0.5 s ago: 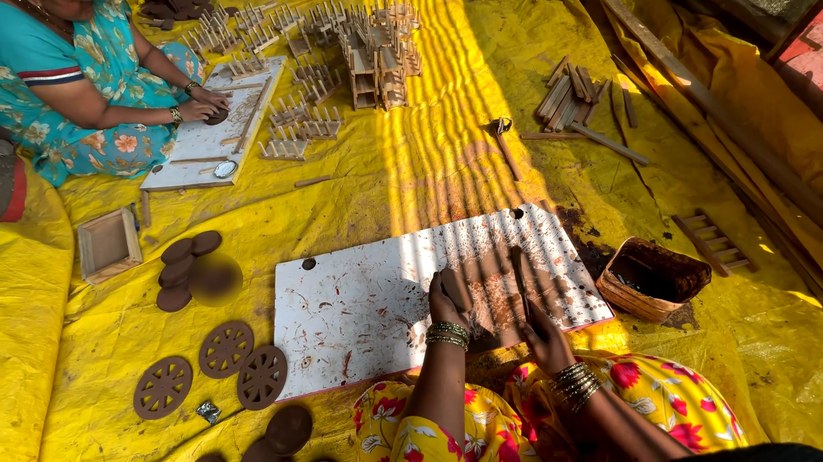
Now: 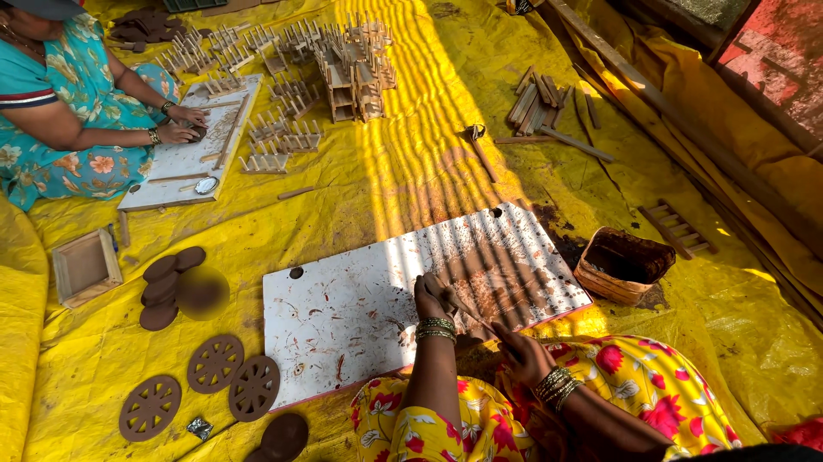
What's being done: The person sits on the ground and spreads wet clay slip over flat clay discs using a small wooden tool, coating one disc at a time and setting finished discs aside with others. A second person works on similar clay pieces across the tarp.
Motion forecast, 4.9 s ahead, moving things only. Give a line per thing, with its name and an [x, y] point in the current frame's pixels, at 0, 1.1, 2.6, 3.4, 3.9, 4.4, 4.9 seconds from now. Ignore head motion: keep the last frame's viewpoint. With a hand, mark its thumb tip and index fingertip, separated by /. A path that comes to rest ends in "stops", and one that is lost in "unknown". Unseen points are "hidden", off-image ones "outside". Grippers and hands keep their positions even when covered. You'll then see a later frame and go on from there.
brown clay disc: [437, 291] [437, 294] [409, 308] [425, 310] [433, 310] stops
small flat wooden tool: [471, 313] [478, 320] [442, 334] [455, 318] [468, 318] [465, 309] [467, 311]
left hand: [416, 271]/[431, 270] [412, 273]/[434, 268] [390, 300]/[399, 293] [407, 301]/[418, 288] [415, 299]/[427, 287] [426, 298]/[433, 290] [435, 299]/[436, 289]
right hand: [502, 349]/[495, 322] [511, 352]/[510, 342] [470, 358]/[460, 338] [481, 351]/[476, 324] [489, 339]/[485, 324] [491, 340]/[486, 322] [492, 334]/[485, 317]

